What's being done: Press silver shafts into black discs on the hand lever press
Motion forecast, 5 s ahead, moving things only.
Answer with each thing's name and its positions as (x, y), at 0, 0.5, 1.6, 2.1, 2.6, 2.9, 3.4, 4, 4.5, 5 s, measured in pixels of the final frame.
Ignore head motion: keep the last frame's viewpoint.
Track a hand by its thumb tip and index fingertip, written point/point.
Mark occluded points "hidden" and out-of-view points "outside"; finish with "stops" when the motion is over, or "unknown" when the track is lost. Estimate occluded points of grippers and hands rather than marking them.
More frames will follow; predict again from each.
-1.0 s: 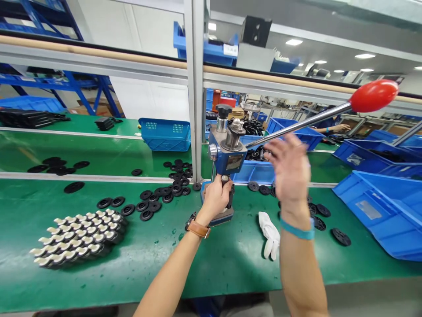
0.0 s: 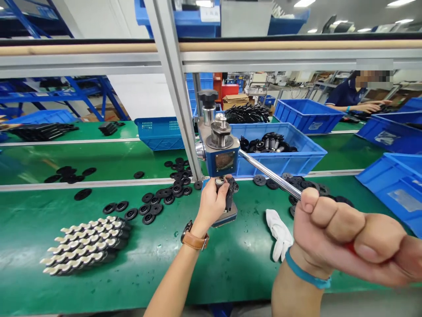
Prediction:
steel press lever with red knob: (290, 188) (300, 186) (328, 96) stops
assembled silver shaft with black discs: (223, 189) (222, 192) (223, 268) (279, 164) hidden hidden hidden hidden hidden hidden
silver shaft with white tip: hidden hidden hidden hidden hidden (114, 239) (128, 252) (223, 268) (213, 275) (218, 284)
left hand: (226, 184)/(229, 180) (225, 186)/(224, 181) (214, 247)/(219, 246) (202, 258)/(212, 257) (115, 246)/(110, 240) (116, 240)/(115, 240) (133, 256)/(138, 257) (224, 277)/(223, 260) (216, 279)/(216, 272) (219, 290)/(215, 281)
right hand: outside/(365, 258) outside/(388, 234) (220, 281)/(225, 248) (295, 155)/(283, 158) (269, 225)/(264, 222) (260, 268)/(253, 263) (228, 274)/(221, 275) (220, 272)/(222, 245) (226, 279)/(225, 248) (225, 283)/(219, 271)

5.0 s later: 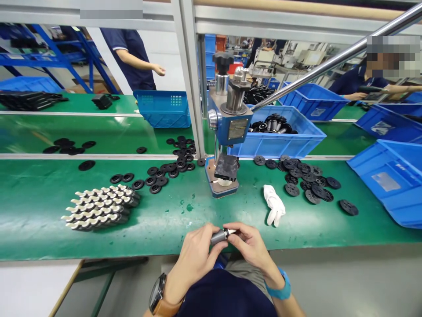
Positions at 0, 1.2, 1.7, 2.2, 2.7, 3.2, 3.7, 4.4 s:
silver shaft with white tip: (221, 236) (218, 227) (209, 227) (208, 229) (214, 235) (216, 238) stops
large black perforated disc: hidden hidden (290, 191) (274, 199) (235, 228) (236, 231) (237, 234) (233, 233)
left hand: (222, 240)/(218, 235) (221, 228)/(218, 229) (204, 219)/(213, 218) (213, 223)/(211, 230) (224, 232)/(222, 235) (223, 238)/(219, 238) (223, 242)/(218, 243) (220, 244)/(217, 241)
right hand: (228, 235)/(222, 227) (223, 233)/(217, 223) (284, 189)/(288, 193) (268, 199)/(268, 191) (245, 233)/(226, 218) (244, 252)/(227, 217) (242, 256)/(229, 218) (239, 252)/(226, 219)

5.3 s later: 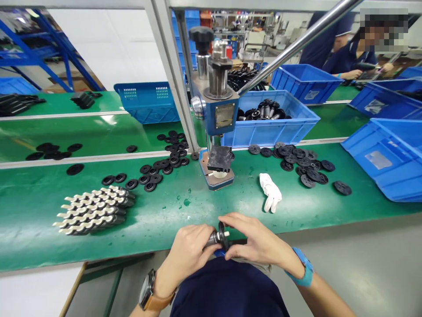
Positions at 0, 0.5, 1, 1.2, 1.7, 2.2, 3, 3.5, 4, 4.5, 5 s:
silver shaft with white tip: (214, 238) (222, 244) (219, 236) (217, 237) (215, 235) (212, 234) (205, 234) (170, 235) (156, 240) (191, 223) (209, 220)
large black perforated disc: (223, 237) (228, 242) (221, 231) (220, 230) (215, 235) (213, 230) (207, 231) (171, 229) (156, 235) (194, 215) (213, 212)
white work glove: (270, 192) (270, 192) (265, 190) (268, 192) (223, 231) (233, 219) (244, 216) (271, 187) stops
small black ring disc: hidden hidden hidden hidden hidden hidden hidden hidden (160, 181) (229, 210) (232, 210)
left hand: (220, 241)/(213, 241) (221, 249)/(215, 248) (223, 237)/(226, 234) (224, 248)/(226, 230) (224, 236)/(222, 235) (217, 239)/(214, 238) (202, 239)/(208, 224) (162, 240)/(179, 227) (147, 252)/(171, 230) (194, 223)/(200, 222) (216, 218)/(216, 220)
right hand: (225, 264)/(217, 221) (227, 272)/(219, 230) (257, 185)/(260, 179) (266, 184)/(266, 191) (215, 228)/(208, 229) (216, 216)/(214, 216) (230, 204)/(233, 212) (191, 191)/(190, 182) (157, 186)/(158, 182) (230, 207)/(228, 203) (230, 215)/(232, 204)

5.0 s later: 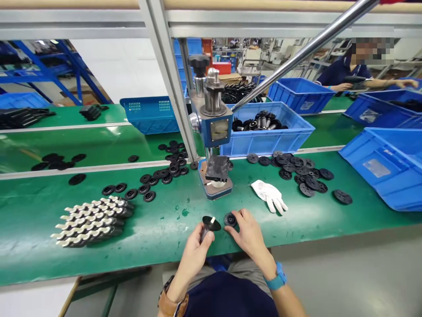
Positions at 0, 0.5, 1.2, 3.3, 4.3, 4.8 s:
silver shaft with white tip: (207, 231) (215, 242) (214, 250) hidden (216, 258) (198, 219)
large black perforated disc: (211, 223) (216, 238) (214, 247) hidden (216, 255) (212, 213)
small black ring disc: (231, 220) (222, 237) (219, 250) hidden (220, 258) (220, 209)
left hand: (213, 229)/(214, 231) (222, 244)/(223, 231) (221, 247)/(220, 253) (231, 239)/(234, 228) (224, 258)/(226, 250) (207, 219)/(201, 211)
right hand: (229, 226)/(231, 214) (219, 249)/(218, 226) (212, 266)/(214, 238) (219, 237)/(207, 228) (198, 293)/(203, 228) (225, 235)/(227, 204)

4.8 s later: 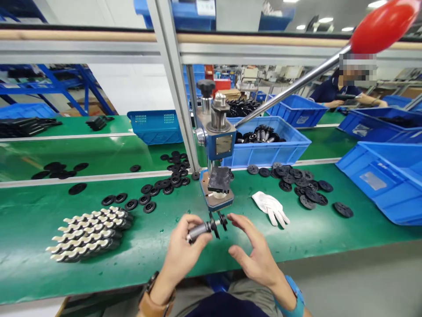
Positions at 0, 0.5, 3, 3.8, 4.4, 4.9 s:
steel press lever with red knob: (313, 74) (313, 74) (295, 133) (282, 166) (294, 89) (294, 89)
silver shaft with white tip: (200, 231) (215, 167) (218, 169) (219, 169) (212, 215) (214, 237)
large black perforated disc: (214, 225) (219, 180) (223, 179) (224, 178) (215, 213) (216, 232)
small black ring disc: (223, 221) (220, 187) (223, 184) (224, 183) (217, 216) (217, 233)
left hand: (210, 231)/(204, 223) (223, 169)/(218, 171) (225, 168)/(224, 169) (225, 170)/(225, 167) (205, 202)/(213, 202) (215, 228)/(217, 224)
right hand: (229, 248)/(230, 215) (272, 180)/(278, 158) (388, 96)/(350, 132) (352, 189)/(326, 201) (233, 222)/(228, 194) (217, 249)/(222, 214)

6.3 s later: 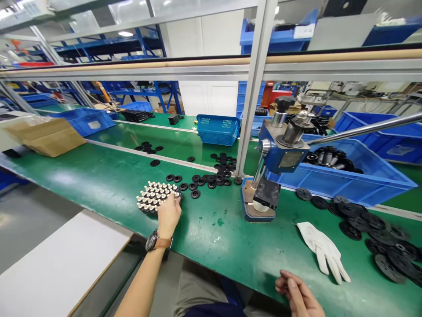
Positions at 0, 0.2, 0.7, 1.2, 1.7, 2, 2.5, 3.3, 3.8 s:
silver shaft with white tip: (177, 197) (180, 206) (234, 248) (246, 251) (253, 263) (256, 267) (259, 270) (263, 268) (271, 272)
left hand: (179, 199)/(180, 201) (181, 209)/(181, 211) (233, 240)/(232, 246) (253, 253)/(253, 251) (257, 270)/(253, 266) (259, 275)/(256, 269) (263, 277)/(257, 273) (265, 275)/(263, 270) (274, 277)/(271, 281)
right hand: (288, 281)/(280, 274) (278, 271)/(271, 269) (235, 259)/(239, 231) (250, 265)/(258, 238) (260, 266)/(255, 256) (263, 270)/(258, 262) (263, 272)/(258, 266) (269, 275)/(263, 261) (278, 278)/(271, 266)

